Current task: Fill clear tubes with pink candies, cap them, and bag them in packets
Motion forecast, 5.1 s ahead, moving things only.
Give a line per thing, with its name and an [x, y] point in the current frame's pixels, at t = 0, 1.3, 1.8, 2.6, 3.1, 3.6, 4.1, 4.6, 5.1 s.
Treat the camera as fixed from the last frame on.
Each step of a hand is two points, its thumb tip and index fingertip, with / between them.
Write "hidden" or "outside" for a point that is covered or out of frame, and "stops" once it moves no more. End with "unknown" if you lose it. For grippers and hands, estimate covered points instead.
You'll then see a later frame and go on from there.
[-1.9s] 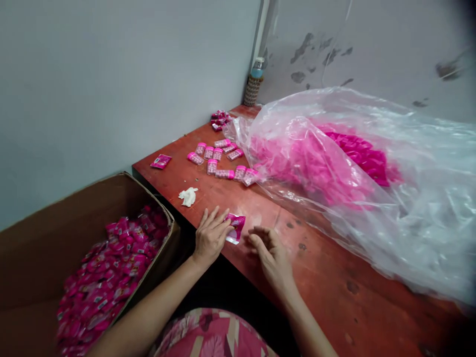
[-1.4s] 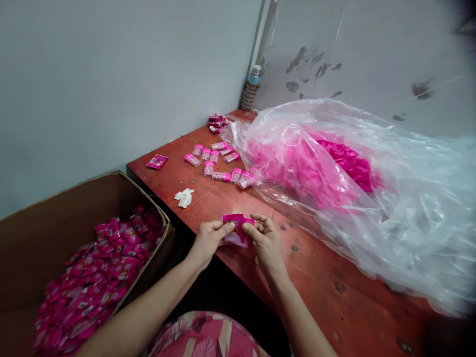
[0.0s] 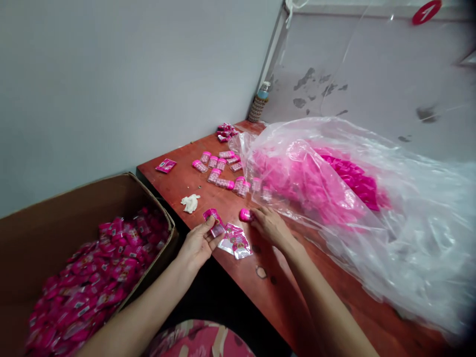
pink foil packet: [214, 222] [239, 227] [246, 222] [253, 229] [254, 235] [254, 234] [253, 233] [256, 234] hidden
clear candy tube with pink cap: [248, 215] [253, 245] [254, 246] [256, 248] [255, 255] hidden hidden hidden hidden
left hand: [213, 219]/[212, 220] [237, 221]/[237, 223] [255, 230]/[251, 240] [263, 245]/[258, 252] [260, 244]/[255, 255] unknown
right hand: [252, 219]/[250, 213] [251, 250]/[247, 258] [251, 251]/[245, 256] [256, 252]/[249, 260] unknown

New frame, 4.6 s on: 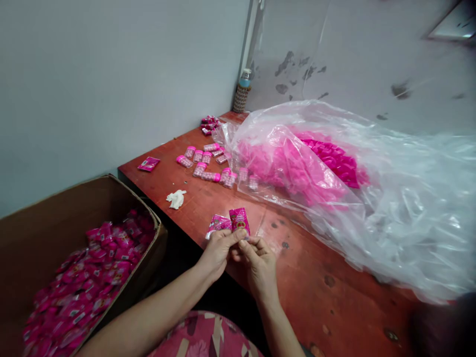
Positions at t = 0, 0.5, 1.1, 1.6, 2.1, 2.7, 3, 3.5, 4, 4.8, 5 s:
pink foil packet: hidden [225, 231] [229, 225] [218, 224] [203, 219] [202, 218] [200, 218] [209, 216] [219, 215] [221, 216] [224, 223]
clear candy tube with pink cap: [254, 181] [254, 181] [254, 181] [254, 181] [246, 189] [237, 199] [235, 200] [225, 233] [225, 237] [227, 234] hidden
left hand: [247, 231]/[245, 241] [200, 228]/[200, 214] [228, 235]/[232, 221] [219, 221]/[217, 231] [206, 214]/[205, 222] [203, 215]/[203, 218] [200, 214]/[200, 216] [205, 211]/[206, 212] [217, 214]/[219, 224] [227, 225]/[228, 230] [231, 233]/[230, 238]
right hand: [241, 241]/[244, 242] [250, 232]/[247, 238] [239, 228]/[242, 223] [230, 201]/[227, 201] [249, 186]/[256, 184] [251, 192]/[250, 185] [242, 202]/[234, 196] [224, 236]/[222, 238] [225, 236]/[222, 242] [234, 240]/[235, 232] [232, 239]/[234, 236]

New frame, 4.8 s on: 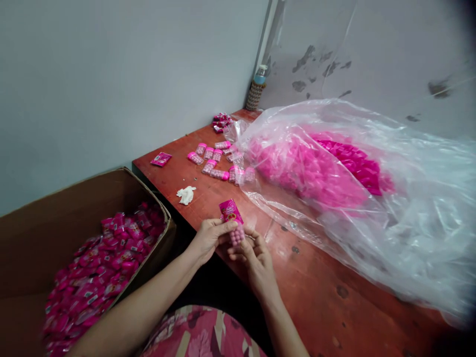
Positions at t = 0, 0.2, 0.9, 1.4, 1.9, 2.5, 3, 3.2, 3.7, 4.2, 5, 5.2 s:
pink foil packet: hidden hidden [229, 227] [238, 224] [222, 224] [213, 220] [213, 218] [210, 213] [226, 212] [234, 211] [232, 220] [217, 221]
clear candy tube with pink cap: [249, 174] [249, 174] [249, 174] [249, 174] [249, 174] [249, 174] [244, 165] [248, 173] [237, 231] [242, 233] [236, 237] hidden
left hand: [237, 224]/[238, 229] [241, 233]/[240, 238] [229, 231]/[231, 220] [232, 227]/[233, 213] [223, 219]/[221, 229] [215, 212]/[210, 223] [214, 210]/[210, 220] [209, 206]/[208, 211] [223, 206]/[223, 210] [240, 220]/[239, 222] [237, 228]/[238, 233] [221, 230]/[224, 235]
right hand: [243, 240]/[244, 232] [241, 239]/[243, 235] [247, 237]/[245, 242] [245, 221]/[250, 214] [250, 195]/[248, 189] [249, 184]/[244, 182] [248, 171]/[250, 169] [253, 179]/[254, 181] [236, 239]/[232, 247] [240, 242]/[235, 248] [242, 239]/[242, 235] [233, 234]/[234, 233]

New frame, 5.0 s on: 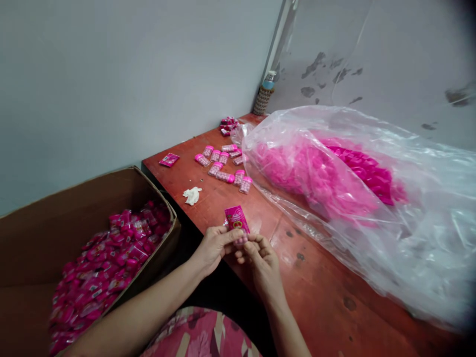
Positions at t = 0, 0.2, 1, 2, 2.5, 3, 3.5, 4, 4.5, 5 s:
pink foil packet: [237, 222] [222, 223] hidden hidden hidden hidden hidden hidden hidden hidden
pink foil packet: hidden hidden [235, 228] [214, 217] [232, 215] [235, 217] [239, 218] [245, 216] [251, 221] [234, 225]
clear candy tube with pink cap: [246, 184] [246, 184] [246, 184] [252, 186] [259, 225] [265, 238] [251, 237] [251, 238] [254, 240] hidden
left hand: [242, 231]/[243, 236] [226, 231]/[229, 236] [233, 231]/[238, 223] [216, 212]/[214, 219] [229, 208]/[229, 210] [231, 211]/[232, 212] [236, 214]/[237, 217] [251, 226]/[247, 231] [258, 234]/[257, 242] [246, 239]/[246, 250]
right hand: [247, 242]/[246, 238] [238, 236]/[239, 235] [248, 230]/[252, 225] [250, 191]/[252, 192] [259, 230]/[254, 236] [266, 245]/[268, 245] [245, 241]/[245, 249] [245, 243]/[245, 248] [249, 242]/[248, 250] [246, 240]/[248, 238]

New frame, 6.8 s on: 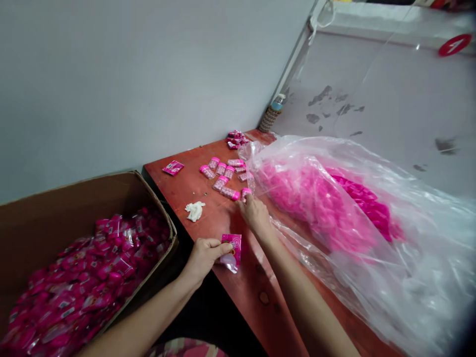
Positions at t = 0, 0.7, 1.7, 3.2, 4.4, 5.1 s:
pink foil packet: [231, 249] [224, 229] [247, 239] hidden hidden hidden
pink foil packet: hidden hidden hidden [237, 252] [228, 248] [212, 228]
clear candy tube with pink cap: [246, 194] [239, 254] [251, 263] hidden hidden hidden
clear candy tube with pink cap: [230, 193] [230, 193] [230, 193] [230, 193] [230, 193] [236, 217]
left hand: [233, 245]/[226, 257] [223, 225]/[221, 227] [258, 254]/[251, 262] [238, 254]/[241, 250] [231, 241]/[230, 249] [209, 225]/[209, 226]
right hand: [240, 202]/[243, 199] [242, 266]/[237, 274] [248, 268]/[243, 273] [254, 266]/[252, 271] [234, 227]/[235, 228] [247, 211]/[245, 200]

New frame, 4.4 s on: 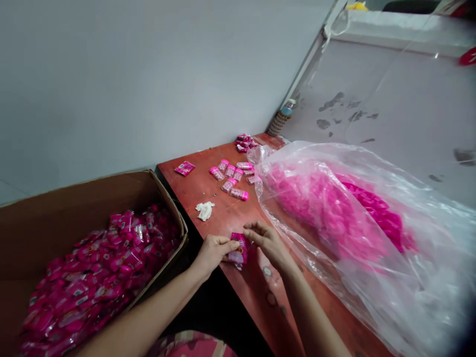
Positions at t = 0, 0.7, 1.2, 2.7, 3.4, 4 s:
pink foil packet: [237, 248] [221, 228] [216, 226] [237, 230] hidden hidden
clear candy tube with pink cap: [239, 194] [245, 219] [245, 231] [242, 252] hidden hidden
left hand: [242, 241]/[240, 249] [220, 225]/[219, 226] [213, 221]/[213, 222] [246, 242]/[242, 245] [236, 257]/[233, 237] [247, 256]/[253, 246]
right hand: [244, 228]/[245, 229] [256, 213]/[254, 203] [242, 230]/[242, 234] [248, 260]/[247, 251] [272, 254]/[269, 259] [258, 253]/[260, 245]

